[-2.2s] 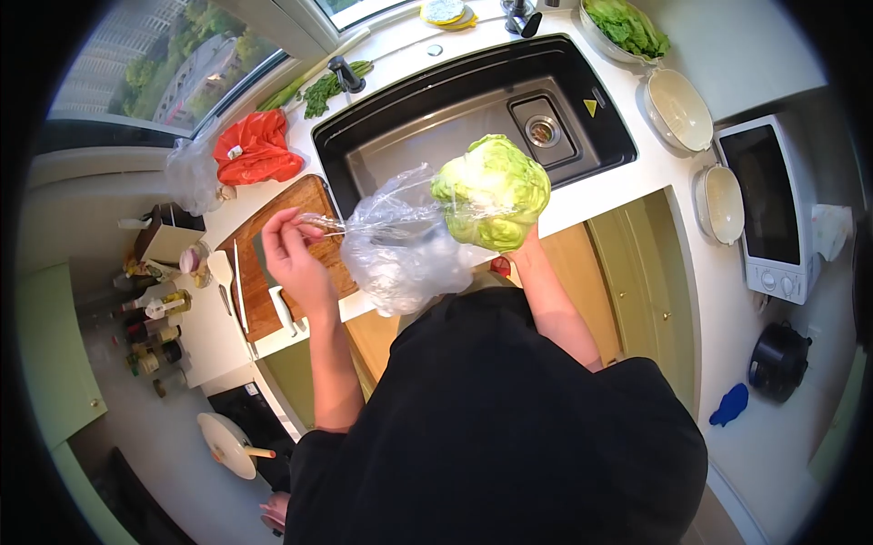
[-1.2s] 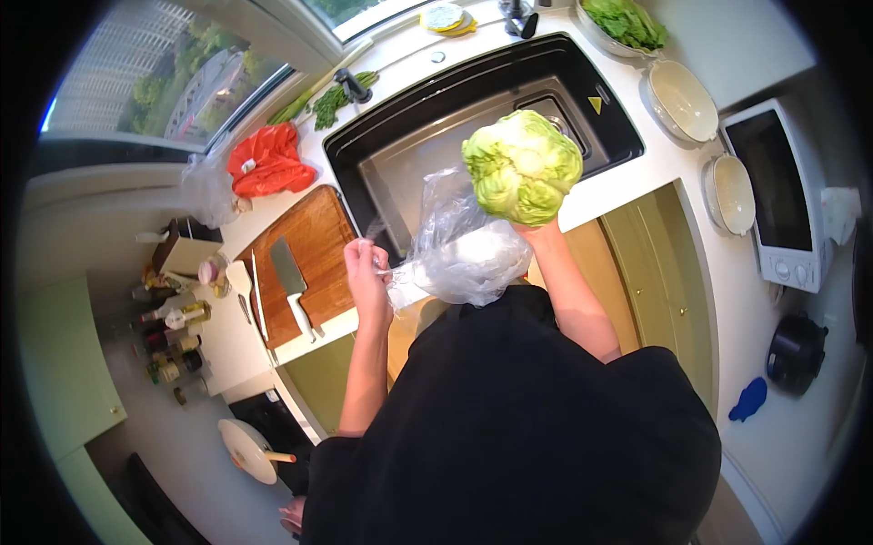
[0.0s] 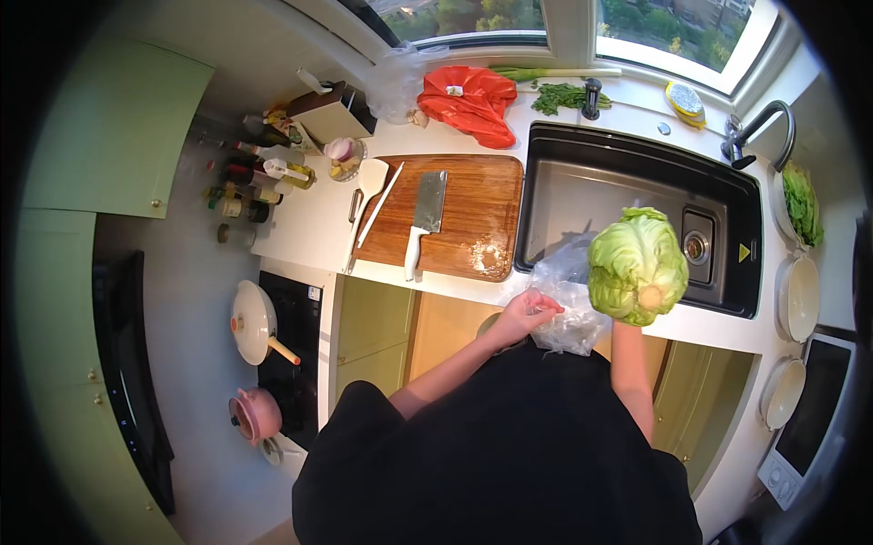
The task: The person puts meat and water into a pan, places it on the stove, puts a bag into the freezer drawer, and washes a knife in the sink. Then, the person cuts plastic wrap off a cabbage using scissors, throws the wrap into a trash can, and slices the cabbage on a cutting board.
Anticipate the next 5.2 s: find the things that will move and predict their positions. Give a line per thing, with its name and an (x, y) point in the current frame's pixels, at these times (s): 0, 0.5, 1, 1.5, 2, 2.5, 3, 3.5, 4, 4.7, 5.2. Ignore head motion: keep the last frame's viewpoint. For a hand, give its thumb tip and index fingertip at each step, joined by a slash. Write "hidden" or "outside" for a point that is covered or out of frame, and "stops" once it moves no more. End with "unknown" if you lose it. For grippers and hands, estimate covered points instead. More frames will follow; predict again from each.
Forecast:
green cabbage: (637, 267) (594, 288) (569, 295) (561, 254) (491, 218) (428, 251) (409, 268) (426, 201) (486, 226) (625, 299) (681, 283)
translucent plastic bag: (567, 282) (536, 278) (549, 246) (585, 313) (584, 247) (584, 247) (575, 222) (705, 260) outside hidden hidden
clear plastic wrap: (562, 324) (451, 300) (473, 296) (494, 291) (492, 288) (461, 314) hidden hidden hidden hidden (502, 277)
red-handled scissors: hidden (594, 231) (585, 251) (617, 236) (648, 242) (695, 318) (697, 327) stops
left hand: (553, 311)/(550, 311) (416, 271)/(433, 289) (539, 324)/(545, 250) (506, 232)/(529, 247) (475, 236)/(505, 234) (436, 265)/(463, 247) (408, 268)/(433, 256) (413, 222)/(445, 218) (456, 260)/(497, 250) (572, 314)/(609, 312) (488, 264)/(511, 246)
right hand: (645, 260)/(628, 242) (612, 271)/(596, 255) (596, 255)/(572, 249) (625, 233)/(594, 234) (643, 242)/(646, 240) (687, 323)/(705, 321) (584, 215)/(596, 200) (706, 262)/(716, 258) (727, 531)/(732, 540) (723, 449)/(735, 394) (697, 309)/(662, 263)

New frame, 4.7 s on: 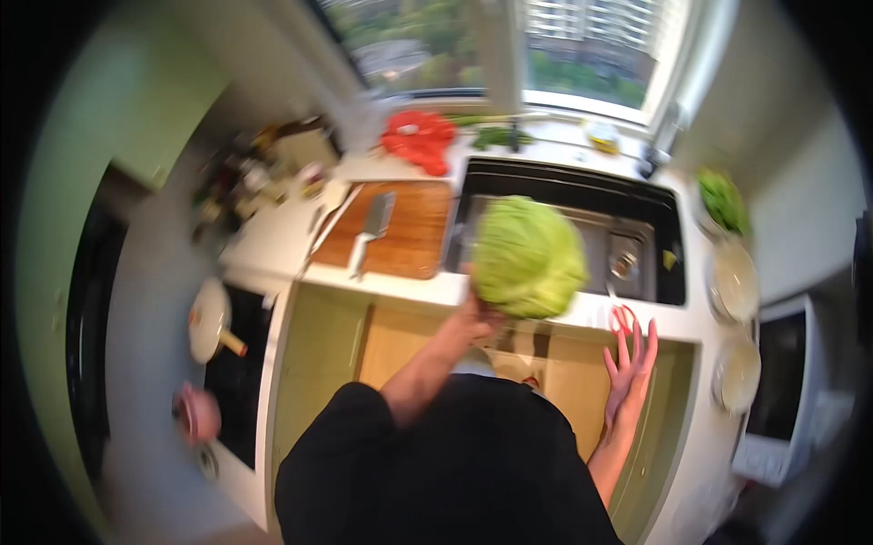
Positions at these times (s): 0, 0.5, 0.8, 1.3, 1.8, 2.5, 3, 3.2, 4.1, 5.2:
green cabbage: (527, 258) (571, 234) (537, 217) (419, 236) hidden hidden (297, 394) (363, 310) (297, 210) (372, 200)
clear plastic wrap: hidden (418, 226) (384, 315) (395, 531) (345, 544) hidden hidden hidden hidden hidden
white-handled cleaver: (375, 225) (375, 225) (375, 225) (375, 225) (375, 225) (375, 225) (375, 225) (375, 225) (381, 224) (429, 184)
left hand: (479, 267)/(516, 275) (407, 212)/(427, 207) (368, 313)/(373, 308) (386, 533)/(387, 534) (339, 544)/(343, 541) (332, 523)/(330, 522) (332, 520)/(335, 517) (318, 426)/(317, 416) (277, 212)/(293, 198) (338, 189)/(362, 182)
right hand: (653, 369)/(657, 332) (588, 250)/(555, 225) (546, 228)/(508, 204) (411, 261)/(392, 251) (297, 415)/(304, 389) (292, 434)/(300, 414) (302, 422)/(304, 384) (381, 331)/(375, 298) (348, 255)/(362, 245) (395, 195)/(403, 204)

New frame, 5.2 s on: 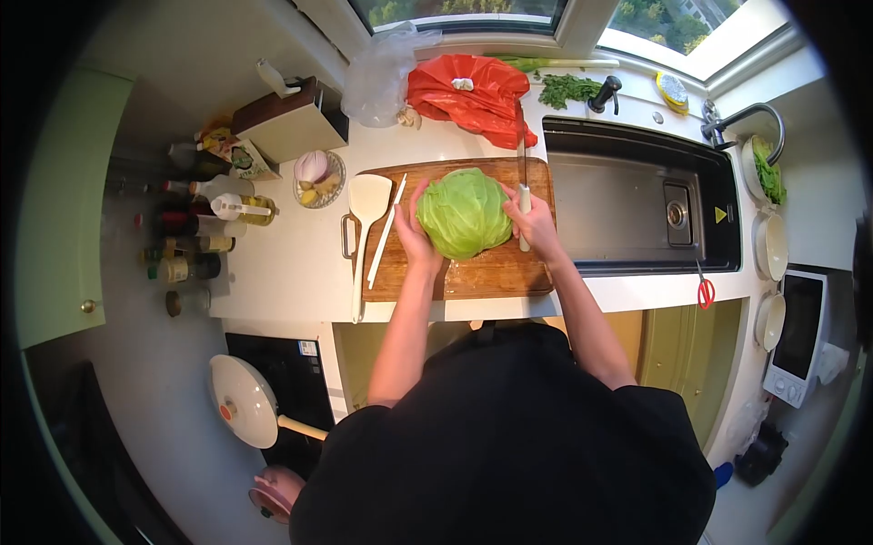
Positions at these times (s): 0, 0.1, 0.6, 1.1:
white-handled cleaver: (524, 169) (525, 171) (571, 130) (501, 184)
left hand: (399, 204)/(427, 181) (407, 195)/(419, 181) (467, 228)/(472, 208) (455, 227)/(449, 221)
right hand: (503, 202)/(516, 214) (501, 200)/(516, 211) (564, 185)/(560, 189) (542, 224)/(541, 250)

